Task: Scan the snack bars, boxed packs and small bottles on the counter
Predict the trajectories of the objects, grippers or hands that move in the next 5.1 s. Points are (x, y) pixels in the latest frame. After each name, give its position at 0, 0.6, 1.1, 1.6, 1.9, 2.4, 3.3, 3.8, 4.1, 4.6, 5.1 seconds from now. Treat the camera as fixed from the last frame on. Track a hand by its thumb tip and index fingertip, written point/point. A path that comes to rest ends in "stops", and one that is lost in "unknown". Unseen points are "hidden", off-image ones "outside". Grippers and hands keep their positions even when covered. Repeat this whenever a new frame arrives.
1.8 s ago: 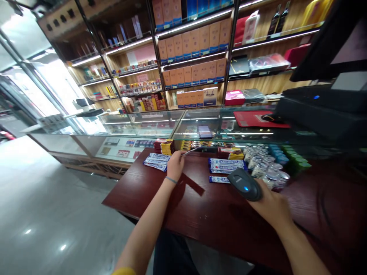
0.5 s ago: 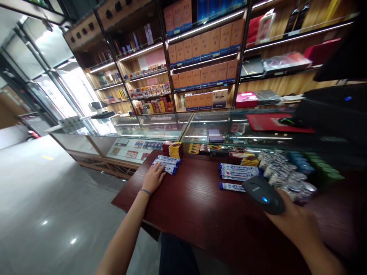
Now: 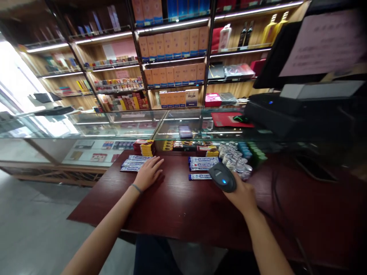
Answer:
dark gray barcode scanner: (222, 177) (227, 175) (227, 176) (219, 180) (219, 179) (220, 180) (219, 182) (220, 179) (226, 176) (233, 174) (235, 174)
blue and white snack bar: (201, 176) (207, 176) (202, 164) (194, 162) (191, 160) (151, 161) (134, 175) stops
left hand: (161, 170)/(164, 160) (206, 181)/(206, 174) (194, 168)/(196, 169) (190, 165)/(193, 167) (190, 164)/(191, 162) (144, 166)/(147, 163) (132, 175)/(134, 168) (140, 174)/(141, 164) (172, 167)/(175, 158) (208, 171)/(212, 165) (205, 165)/(208, 161)
right hand: (224, 183)/(226, 175) (228, 181)/(232, 175) (229, 182)/(231, 174) (223, 186)/(224, 178) (224, 184)/(224, 177) (223, 186)/(223, 177) (220, 187)/(222, 178) (223, 186)/(224, 177) (229, 182)/(232, 174) (234, 180)/(239, 175) (236, 180)/(240, 174)

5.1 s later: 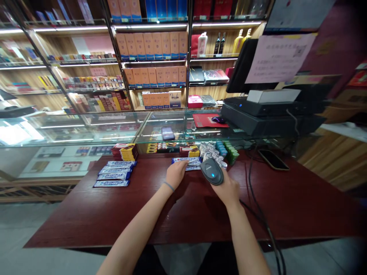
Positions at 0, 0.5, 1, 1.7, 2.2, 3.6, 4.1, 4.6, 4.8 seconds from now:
dark gray barcode scanner: (212, 171) (195, 180) (194, 183) (195, 182) (195, 183) (207, 172) (197, 180) stops
blue and white snack bar: (189, 167) (167, 169) (166, 168) (119, 166) (123, 166) hidden hidden hidden hidden
blue and white snack bar: hidden hidden hidden hidden hidden (188, 163) (172, 162) (170, 165) (162, 158)
left hand: (186, 165)/(190, 161) (170, 167)/(172, 166) (168, 166)/(169, 163) (120, 164)/(123, 163) (122, 164)/(124, 162) (185, 166)/(188, 163) (172, 165)/(173, 163) (171, 168)/(172, 164) (162, 161)/(162, 159)
right hand: (213, 176)/(217, 171) (200, 185)/(199, 175) (200, 188)/(198, 179) (201, 186)/(199, 178) (201, 185)/(199, 179) (208, 178)/(212, 174) (203, 185)/(201, 173) (201, 186)/(200, 177) (202, 185)/(200, 177)

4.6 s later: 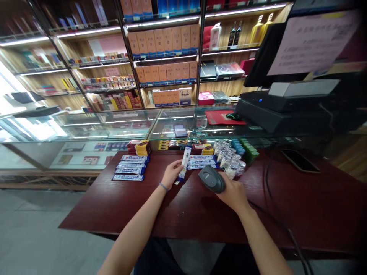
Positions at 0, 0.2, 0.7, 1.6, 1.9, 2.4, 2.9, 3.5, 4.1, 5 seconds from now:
dark gray barcode scanner: (212, 180) (212, 180) (213, 180) (213, 179) (217, 176) (226, 173) (226, 173) (212, 180) stops
blue and white snack bar: (185, 163) (177, 155) (136, 164) hidden hidden hidden hidden hidden hidden hidden
blue and white snack bar: hidden hidden hidden hidden hidden (203, 161) (198, 151) (190, 161) (164, 149) (130, 175)
left hand: (186, 165)/(186, 161) (177, 158)/(176, 156) (132, 164)/(135, 162) (140, 166)/(137, 157) (172, 167)/(173, 157) (201, 167)/(202, 161) (193, 157)/(195, 155) (188, 166)/(189, 164) (161, 157)/(161, 154) (124, 178)/(128, 175)
right hand: (218, 185)/(217, 175) (218, 185)/(216, 176) (218, 185)/(217, 176) (218, 184)/(218, 176) (222, 181)/(223, 173) (228, 177)/(231, 173) (227, 177)/(231, 171) (217, 185)/(216, 178) stops

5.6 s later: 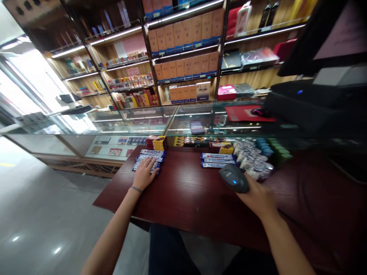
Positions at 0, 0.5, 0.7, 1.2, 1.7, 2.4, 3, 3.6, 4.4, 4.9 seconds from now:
dark gray barcode scanner: (234, 178) (244, 174) (246, 174) (247, 174) (233, 180) (234, 180) (236, 180) (239, 178) (245, 176) (240, 177)
blue and white snack bar: (216, 165) (216, 165) (222, 165) (210, 158) (205, 160) (174, 149) (147, 167) hidden hidden hidden
blue and white snack bar: hidden hidden hidden hidden hidden hidden hidden (218, 160) (222, 160) (209, 156)
left hand: (158, 168)/(158, 158) (215, 163)/(217, 155) (220, 168)/(222, 164) (209, 157)/(210, 158) (204, 160)/(204, 160) (172, 156)/(173, 150) (142, 167)/(148, 165) (179, 161)/(182, 153) (217, 163)/(220, 159) (205, 158)/(207, 157)
right hand: (240, 184)/(241, 177) (248, 181)/(252, 176) (249, 180)/(253, 176) (249, 180)/(254, 176) (239, 186)/(239, 179) (240, 186)/(241, 178) (238, 186)/(241, 178) (242, 184)/(245, 176) (250, 181)/(253, 178) (245, 183)/(247, 174)

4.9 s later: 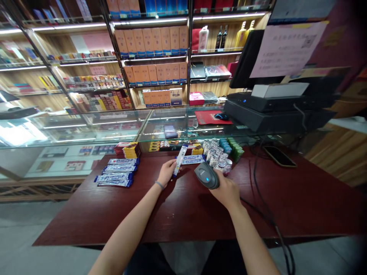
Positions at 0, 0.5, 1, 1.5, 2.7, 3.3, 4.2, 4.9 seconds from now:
blue and white snack bar: (180, 160) (179, 160) (159, 146) (122, 161) hidden hidden hidden hidden
blue and white snack bar: hidden hidden hidden hidden hidden (192, 163) (187, 156) (182, 147)
left hand: (177, 161)/(180, 160) (177, 163)/(179, 161) (159, 154)/(158, 147) (119, 164)/(125, 160) (188, 167)/(190, 158) (190, 168)/(192, 163) (182, 159)/(183, 158) (175, 152)/(177, 151)
right hand: (211, 180)/(212, 171) (209, 182)/(208, 176) (209, 183)/(209, 176) (208, 184)/(206, 177) (210, 180)/(211, 173) stops

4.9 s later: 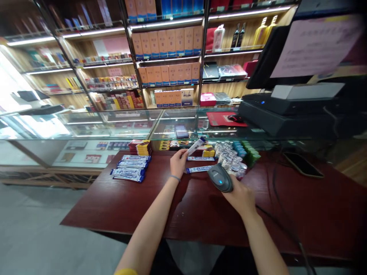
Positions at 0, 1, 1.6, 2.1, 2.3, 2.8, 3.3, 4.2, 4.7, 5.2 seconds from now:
blue and white snack bar: (194, 147) (133, 164) hidden hidden hidden hidden hidden hidden hidden hidden
blue and white snack bar: (199, 169) (199, 169) (199, 169) (202, 168) (204, 169) (192, 157) (195, 157) (160, 163) (128, 179) (127, 180)
left hand: (187, 152)/(189, 151) (123, 168)/(129, 167) (151, 161)/(152, 156) (198, 172)/(198, 163) (197, 173)/(198, 169) (186, 163)/(189, 163) (187, 163)/(190, 164) (148, 170)/(152, 163) (117, 183)/(123, 177) (126, 182)/(129, 174)

